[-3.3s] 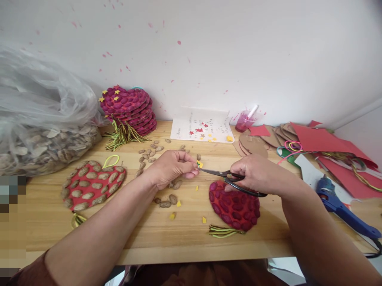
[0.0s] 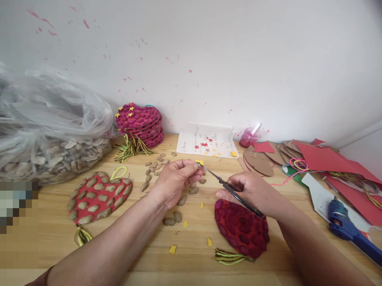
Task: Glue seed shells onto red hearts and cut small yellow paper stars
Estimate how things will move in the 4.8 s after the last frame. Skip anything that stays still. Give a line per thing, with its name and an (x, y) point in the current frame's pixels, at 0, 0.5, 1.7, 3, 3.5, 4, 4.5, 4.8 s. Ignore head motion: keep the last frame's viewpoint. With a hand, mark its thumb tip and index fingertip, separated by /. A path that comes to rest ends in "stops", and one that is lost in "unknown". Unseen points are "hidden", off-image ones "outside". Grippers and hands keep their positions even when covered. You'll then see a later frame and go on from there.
black scissors: (230, 189) (229, 189) (228, 182) (232, 172) (235, 187) (235, 190) (236, 192) (236, 194)
small yellow paper piece with green star: (200, 163) (199, 162) (216, 196) (214, 179) (203, 167) (203, 170) (203, 175) (203, 177)
left hand: (201, 164)/(198, 167) (198, 163)/(198, 167) (214, 201)/(213, 199) (215, 177)/(210, 179) (206, 166)/(199, 168) (205, 169)/(200, 171) (207, 174)/(199, 175) (206, 176)/(199, 176)
right hand: (219, 195)/(239, 198) (220, 194)/(240, 196) (219, 198)/(220, 197) (217, 183)/(223, 187) (226, 201)/(238, 203) (228, 204)/(244, 202) (230, 206)/(247, 203) (230, 207)/(250, 202)

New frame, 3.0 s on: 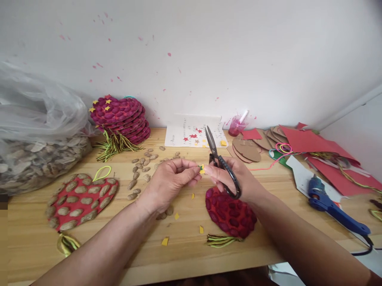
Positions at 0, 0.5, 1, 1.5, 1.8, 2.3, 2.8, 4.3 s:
black scissors: (219, 161) (223, 176) (223, 178) (224, 180) (225, 182) stops
small yellow paper piece with green star: (202, 169) (189, 159) (190, 162) (190, 167) (191, 169) stops
left hand: (202, 167)/(198, 170) (192, 158)/(186, 160) (192, 160)/(187, 163) (194, 165)/(187, 167) (193, 167)/(187, 168) (193, 170)/(187, 170) stops
right hand: (204, 173)/(211, 176) (214, 189)/(227, 190) (217, 193)/(233, 188) (219, 194)/(235, 189) (219, 195)/(238, 188) (222, 197)/(240, 190) (220, 198)/(238, 192) (218, 197)/(237, 192)

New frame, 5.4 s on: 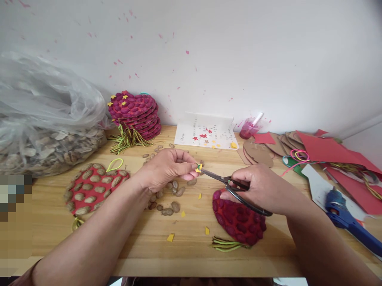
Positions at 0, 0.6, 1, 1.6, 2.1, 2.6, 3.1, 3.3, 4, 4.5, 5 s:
right hand: (227, 197)/(247, 195) (225, 196)/(245, 196) (226, 195)/(246, 195) (226, 194)/(246, 193) (225, 195)/(245, 195) (225, 194)/(243, 196) (227, 191)/(246, 194) (228, 190)/(246, 194) (228, 190)/(246, 194) stops

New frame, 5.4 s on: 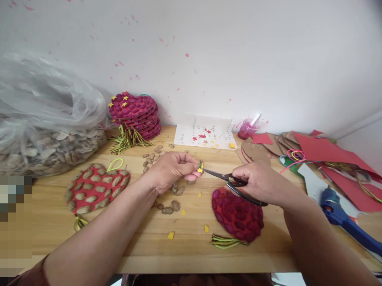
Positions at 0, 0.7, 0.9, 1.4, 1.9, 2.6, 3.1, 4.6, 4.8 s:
black scissors: (231, 181) (233, 164) (223, 166) (222, 171) (224, 177) stops
small yellow paper piece with green star: (200, 168) (202, 163) (209, 170) (207, 163) (196, 149) stops
left hand: (202, 167)/(197, 167) (206, 162)/(199, 164) (211, 168)/(205, 169) (209, 163)/(202, 166) (197, 150)/(192, 154) stops
right hand: (230, 186)/(250, 187) (220, 175)/(230, 177) (209, 182)/(215, 178) (208, 187)/(216, 186) (212, 186)/(235, 186) (211, 187)/(228, 189) (211, 186)/(229, 189) stops

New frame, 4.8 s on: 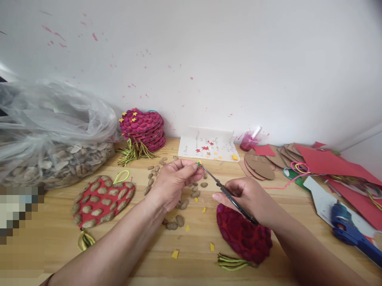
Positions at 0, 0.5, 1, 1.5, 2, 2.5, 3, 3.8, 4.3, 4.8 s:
black scissors: (226, 192) (227, 192) (227, 191) (227, 191) (228, 191) (237, 178) (228, 184) (234, 174) (233, 175) (236, 191)
small yellow paper piece with green star: (199, 164) (199, 164) (200, 164) (199, 164) (199, 165) (206, 173) (215, 196) (217, 181) (216, 183) (207, 179)
left hand: (202, 165)/(196, 168) (201, 165)/(196, 168) (202, 165)/(195, 168) (202, 165)/(195, 168) (202, 164)/(196, 168) (207, 173)/(202, 175) (218, 200)/(214, 199) (220, 186)/(217, 184) (218, 183)/(214, 184) (210, 179)/(203, 179)
right hand: (217, 198)/(237, 203) (216, 199)/(236, 204) (217, 199)/(237, 202) (216, 198)/(238, 202) (218, 198)/(239, 201) (224, 189)/(234, 192) (217, 198)/(223, 199) (217, 184)/(222, 185) (216, 184)/(219, 187) (230, 204)/(237, 207)

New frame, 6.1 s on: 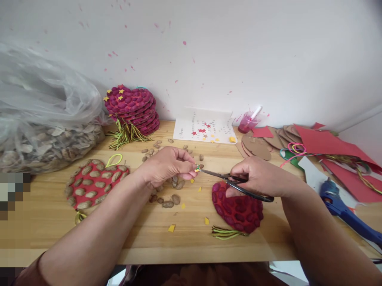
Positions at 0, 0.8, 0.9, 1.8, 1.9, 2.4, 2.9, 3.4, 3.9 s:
black scissors: (232, 180) (231, 179) (231, 179) (231, 178) (230, 178) (230, 178) (231, 178) (235, 170) (232, 170)
small yellow paper piece with green star: (198, 168) (197, 167) (197, 167) (197, 167) (197, 166) (197, 167) (199, 167) (200, 157) (202, 159)
left hand: (203, 169)/(195, 166) (201, 168)/(194, 166) (202, 168)/(194, 166) (201, 167)/(193, 166) (201, 167)/(193, 166) (201, 166)/(193, 165) (203, 169)/(195, 167) (202, 156)/(195, 157) (205, 159)/(197, 161)
right hand: (228, 194)/(249, 187) (228, 193)/(247, 188) (228, 192)/(246, 188) (228, 190)/(246, 188) (228, 190)/(247, 187) (228, 187)/(249, 186) (233, 184)/(250, 183) (227, 182)/(245, 179) (225, 181)/(241, 180)

